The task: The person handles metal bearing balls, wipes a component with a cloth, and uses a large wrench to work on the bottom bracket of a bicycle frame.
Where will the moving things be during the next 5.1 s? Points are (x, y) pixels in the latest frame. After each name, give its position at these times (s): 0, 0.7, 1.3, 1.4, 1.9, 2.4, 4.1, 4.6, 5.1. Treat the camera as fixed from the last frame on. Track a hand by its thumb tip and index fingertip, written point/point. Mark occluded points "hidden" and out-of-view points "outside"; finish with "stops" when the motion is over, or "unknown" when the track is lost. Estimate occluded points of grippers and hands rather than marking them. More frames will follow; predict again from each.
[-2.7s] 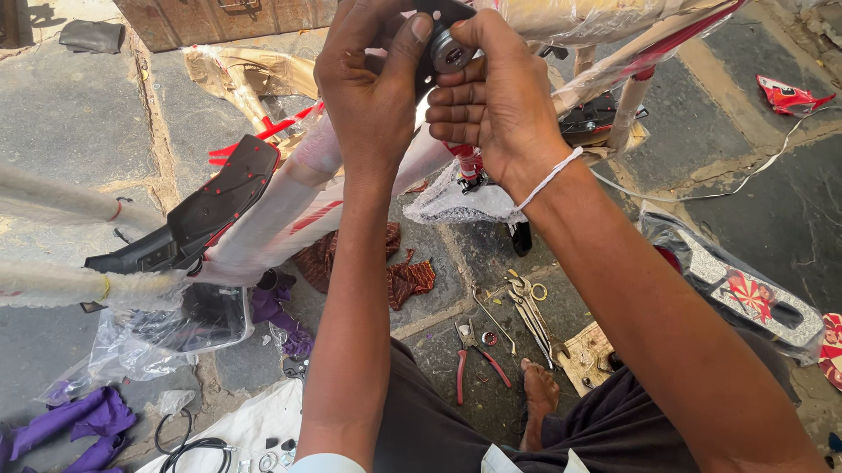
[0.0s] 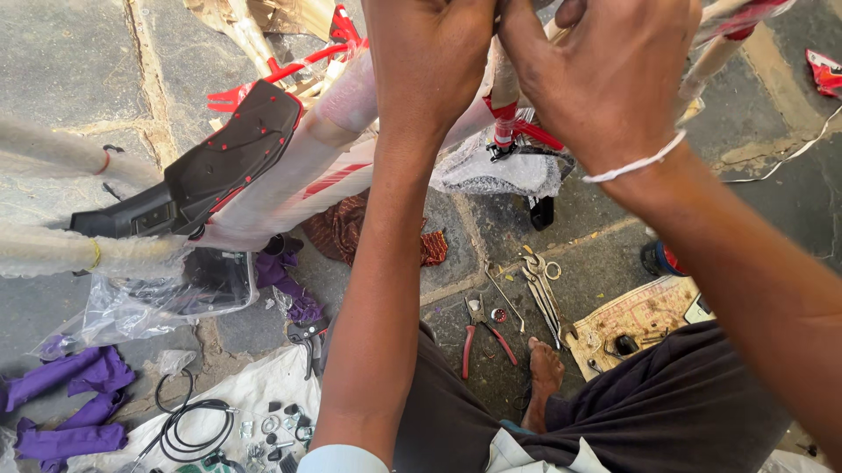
round metal bottom bracket cup: hidden outside outside outside outside outside (753, 76) stops
black chain guard bracket: hidden outside outside outside outside outside (502, 9) hidden hidden
left hand: outside/(476, 19) outside outside outside outside outside outside (622, 169)/(608, 168) (714, 328)/(702, 318)
right hand: outside (514, 6)/outside (511, 11)/outside (516, 15)/outside (519, 11)/outside outside/(519, 35) (389, 467)/(327, 408) (724, 406)/(729, 409) (661, 419)/(665, 418)

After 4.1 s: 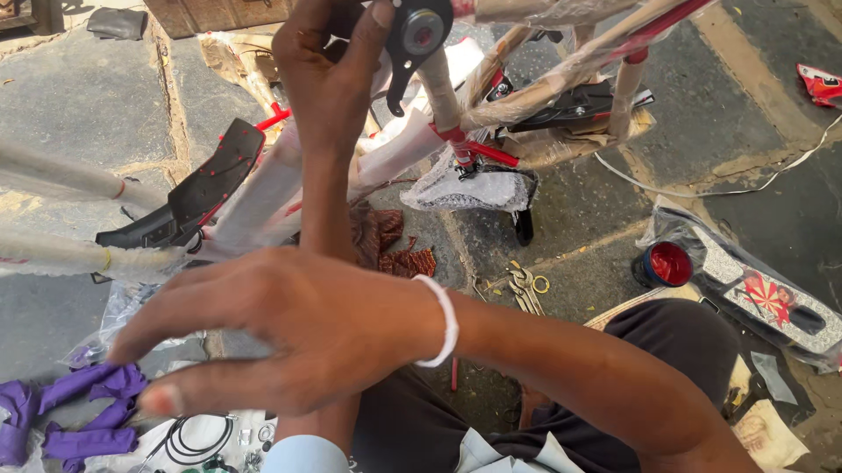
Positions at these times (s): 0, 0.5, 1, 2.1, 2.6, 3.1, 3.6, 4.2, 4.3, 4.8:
large double-ended flat wrench: hidden (696, 398) (696, 398) (706, 397) (754, 410) outside (608, 283) (578, 207) (554, 215) (448, 206)
black chain guard bracket: (408, 37) hidden hidden hidden hidden hidden hidden (353, 49) stops
left hand: (384, 6)/(376, 4) (518, 160)/(508, 161) (653, 312)/(643, 305) (526, 313)/(509, 300) unknown
right hand: (245, 377)/(216, 343) (717, 410)/(724, 414) (660, 430)/(664, 428) (694, 390)/(715, 399) (743, 400)/(736, 403) outside (644, 271)/(620, 260) (598, 189)/(579, 190) (558, 203)/(539, 214) (523, 201)/(507, 202)

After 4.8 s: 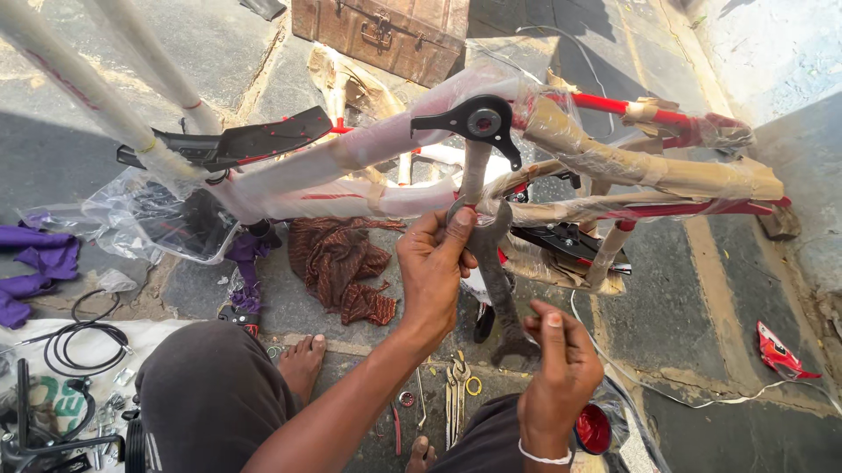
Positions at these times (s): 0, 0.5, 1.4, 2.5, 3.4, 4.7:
large double-ended flat wrench: (497, 282) (566, 245) (580, 31) (643, 38) (510, 205) (622, 77)
round metal bottom bracket cup: (484, 122) (484, 122) (500, 109) (499, 115) (482, 131) (490, 114)
black chain guard bracket: (475, 122) (475, 122) (484, 82) (486, 107) (482, 104) (466, 103)
left hand: (465, 208)/(474, 218) (479, 190)/(497, 194) (493, 110)/(472, 88) (479, 131)/(472, 91) (488, 119)/(462, 101) (474, 147)/(464, 98)
right hand: (553, 311)/(537, 305) (617, 250)/(586, 244) outside (715, 20)/(682, 25) (538, 218)/(521, 203) (745, 46)/(676, 65)

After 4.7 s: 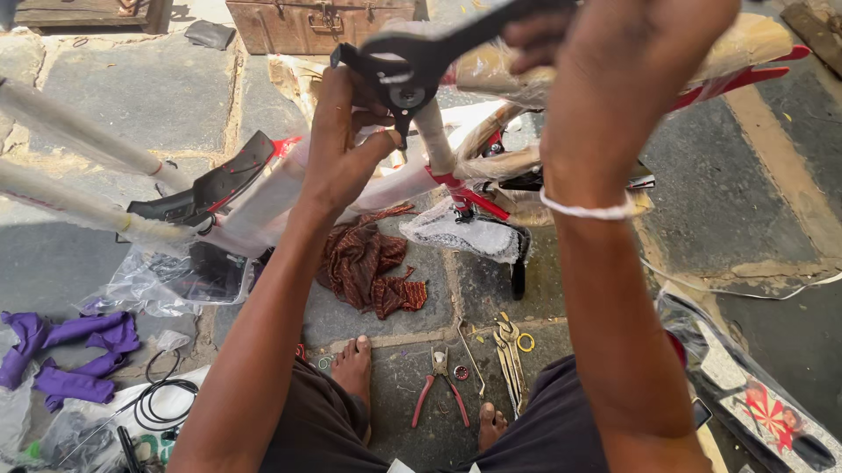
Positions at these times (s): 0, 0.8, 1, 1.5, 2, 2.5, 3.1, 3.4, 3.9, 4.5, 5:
large double-ended flat wrench: (507, 20) (468, 177) (478, 174) (517, 167) (517, 148) (500, 155) (505, 148) (508, 150) (506, 148) (505, 149) (554, 115)
round metal bottom bracket cup: (407, 93) (430, 110) (430, 110) (452, 105) (454, 95) (452, 100) (452, 102) (452, 104) (452, 100) (454, 99) (443, 96)
black chain guard bracket: (388, 85) (402, 81) (399, 81) (410, 83) (404, 69) (402, 73) stops
left hand: (399, 133)/(375, 84) (399, 103)/(386, 89) (398, 100)/(384, 88) (391, 95)/(390, 91) (391, 76)/(396, 42) (406, 87)/(400, 41) (407, 89)/(401, 41) (408, 91)/(401, 46) (409, 88)/(404, 43) stops
right hand: outside (498, 183)/(476, 176) (509, 179)/(486, 171) (556, 171)/(535, 169) (554, 147)/(534, 149) (542, 151)/(523, 156) (546, 145)/(527, 149) (546, 142)/(527, 147) (548, 144)/(529, 146) (543, 147)/(525, 152) (588, 92)/(569, 99)

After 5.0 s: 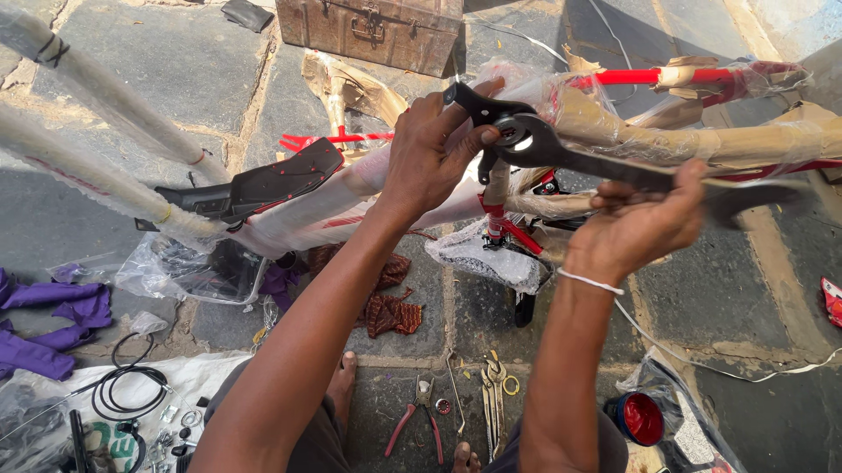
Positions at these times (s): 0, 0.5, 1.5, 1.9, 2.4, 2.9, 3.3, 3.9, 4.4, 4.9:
large double-ended flat wrench: (638, 175) (396, 38) (648, 160) (670, 127) (351, 176) (673, 298) (521, 361) (511, 214) (520, 210) (649, 62)
round metal bottom bracket cup: (508, 133) (508, 133) (509, 133) (507, 133) (496, 130) (531, 138) (531, 138) (531, 138) (517, 134) (521, 137)
black chain guard bracket: (491, 116) (493, 119) (497, 127) (488, 125) (493, 125) (524, 134) (513, 128) (540, 117) (537, 113) (499, 141)
left hand: (498, 131)/(496, 78) (503, 161)/(495, 99) (506, 164)/(496, 94) (503, 162)/(491, 91) (497, 172)/(484, 86) (501, 179)/(509, 98) (518, 98)/(515, 53) (554, 86)/(554, 86) (551, 85)/(550, 87) (558, 91)/(550, 93)
right hand: (682, 158)/(656, 161) (421, 80)/(428, 67) (702, 141)/(671, 143) (712, 86)/(689, 101) (320, 168)/(326, 157) (689, 324)/(672, 271) (544, 393)/(510, 365) (515, 223)/(501, 249) (526, 207)/(518, 234) (610, 135)/(627, 140)

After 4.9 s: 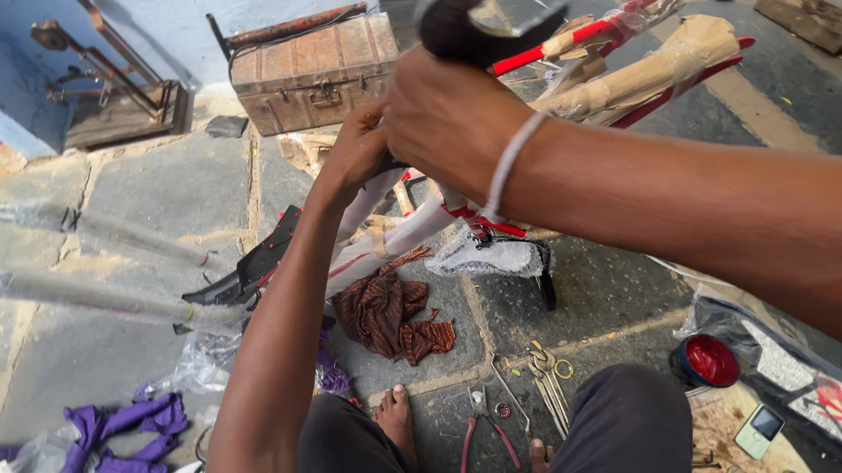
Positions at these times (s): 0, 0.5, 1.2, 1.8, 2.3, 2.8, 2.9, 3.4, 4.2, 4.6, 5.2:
large double-ended flat wrench: (454, 59) (419, 224) (517, 157) (489, 223) (409, 223) (534, 124) (506, 109) (503, 213) (488, 204) (464, 135) (440, 229)
round metal bottom bracket cup: (413, 152) (412, 153) (416, 147) (420, 158) (413, 151) (415, 146) (420, 152) (420, 155) (424, 162) (428, 166) (433, 159)
black chain guard bracket: (392, 164) (416, 135) (409, 130) (415, 139) (412, 134) (409, 130) (414, 137) (416, 141) (421, 146) (420, 158) (431, 144)
right hand: (455, 128)/(474, 126) (424, 223)/(416, 252) (487, 167)/(529, 177) (469, 207)/(489, 231) (417, 217)/(405, 248) (489, 155)/(542, 149) (483, 129)/(515, 111) (484, 208)/(505, 234) (467, 200)/(477, 201) (493, 137)/(509, 112) (440, 220)/(433, 244)

